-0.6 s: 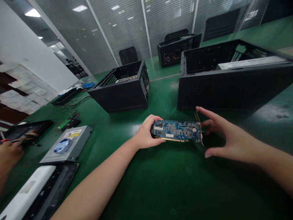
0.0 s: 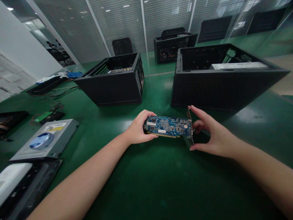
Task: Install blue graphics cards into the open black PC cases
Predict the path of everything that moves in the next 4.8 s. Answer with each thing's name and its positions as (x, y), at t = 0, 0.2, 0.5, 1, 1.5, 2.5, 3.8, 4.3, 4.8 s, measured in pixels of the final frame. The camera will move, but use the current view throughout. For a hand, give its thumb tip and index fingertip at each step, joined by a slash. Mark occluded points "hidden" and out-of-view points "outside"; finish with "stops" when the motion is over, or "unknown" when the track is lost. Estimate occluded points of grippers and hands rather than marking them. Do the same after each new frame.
left hand: (158, 137)/(156, 117) (158, 137)/(157, 117) (157, 136)/(157, 116) (161, 142)/(160, 115) (160, 140)/(160, 119) (159, 138)/(161, 117) (152, 119)/(153, 120) (154, 123)/(154, 124) (153, 123)/(154, 124)
right hand: (189, 147)/(192, 106) (188, 147)/(191, 106) (188, 146)/(190, 107) (191, 146)/(189, 109) (193, 144)/(187, 112) (195, 140)/(186, 115) (187, 148)/(183, 119) (187, 151)/(183, 118) (187, 152)/(183, 117)

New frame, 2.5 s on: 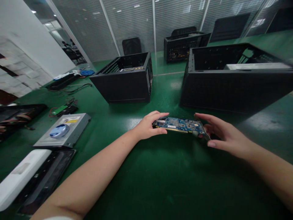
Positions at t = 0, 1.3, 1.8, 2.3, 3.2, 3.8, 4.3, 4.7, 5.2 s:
blue graphics card: (179, 125) (176, 127) (175, 130) (175, 131) (174, 130) (175, 127) (183, 128) (183, 130) (184, 132)
left hand: (168, 136)/(170, 115) (161, 117)/(161, 118) (162, 121)/(161, 122) (161, 121)/(162, 122) (159, 120)/(162, 122) (161, 119)/(160, 119) (169, 129)/(170, 128) (170, 130)/(173, 131) (171, 135)/(169, 135)
right hand: (204, 140)/(195, 115) (195, 147)/(194, 117) (196, 151)/(193, 117) (195, 151)/(193, 116) (194, 151)/(192, 116) (197, 145)/(210, 104) (201, 131)/(197, 124) (201, 131)/(197, 124) (202, 134)/(198, 128)

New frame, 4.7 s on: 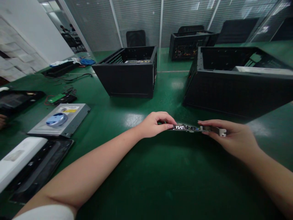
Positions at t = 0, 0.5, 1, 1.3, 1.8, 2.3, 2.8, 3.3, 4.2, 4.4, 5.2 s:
left hand: (172, 127)/(175, 128) (173, 132)/(171, 132) (171, 130)/(169, 130) (171, 128)/(169, 130) (175, 129)/(168, 133) (176, 132)/(166, 133) (175, 120)/(164, 129) (172, 129)/(166, 131) (174, 126)/(168, 129) (174, 127)/(168, 130) (177, 138)/(172, 128)
right hand: (203, 131)/(200, 124) (204, 134)/(200, 128) (203, 134)/(199, 128) (204, 134)/(199, 127) (204, 135)/(198, 129) (203, 136)/(198, 131) (202, 137)/(197, 129) (203, 137)/(197, 129) (203, 134)/(197, 128) (202, 136)/(198, 129) (205, 135)/(198, 133)

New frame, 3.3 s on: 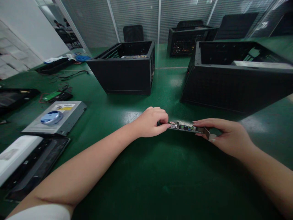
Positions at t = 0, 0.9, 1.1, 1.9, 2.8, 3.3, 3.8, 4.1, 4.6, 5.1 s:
blue graphics card: (182, 126) (183, 125) (183, 126) (183, 128) (174, 132) (175, 118) (202, 95) (250, 71) outside outside
open black PC case with blue fan: (237, 77) (237, 77) (237, 77) (237, 77) (237, 77) (237, 77) (237, 77) (237, 77) (233, 73) (226, 87)
left hand: (169, 126)/(164, 128) (171, 122)/(165, 126) (171, 123)/(165, 127) (174, 135)/(170, 125) (175, 131)/(168, 133) (159, 101)/(159, 114) (168, 122)/(165, 120) (184, 111)/(185, 107) (243, 64)/(212, 72) (222, 79)/(199, 87)
right hand: (200, 133)/(194, 125) (200, 130)/(195, 125) (199, 132)/(195, 125) (202, 131)/(195, 129) (196, 137)/(193, 124) (197, 126)/(194, 121) (221, 107)/(213, 104) (270, 103)/(250, 99) outside outside

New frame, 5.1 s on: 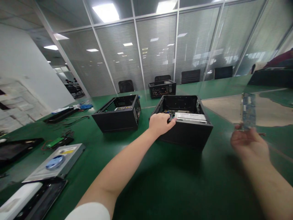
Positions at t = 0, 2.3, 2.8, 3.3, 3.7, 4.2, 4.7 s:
blue graphics card: (249, 112) (164, 127) (172, 136) (166, 165) (181, 175) (179, 176) (179, 181)
open black PC case with blue fan: (181, 122) (132, 199) stops
left hand: (175, 118)/(167, 123) (157, 121)/(154, 133) (168, 135)/(168, 144) (151, 194)/(149, 196) (145, 192)/(151, 210) (141, 182)/(140, 193) (142, 180)/(134, 183)

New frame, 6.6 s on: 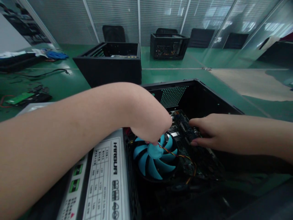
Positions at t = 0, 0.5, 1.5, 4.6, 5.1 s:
blue graphics card: (192, 139) (195, 140) hidden (206, 79) (196, 67)
left hand: (151, 141)/(145, 140) (160, 138)/(148, 139) (148, 41)/(138, 59) unknown

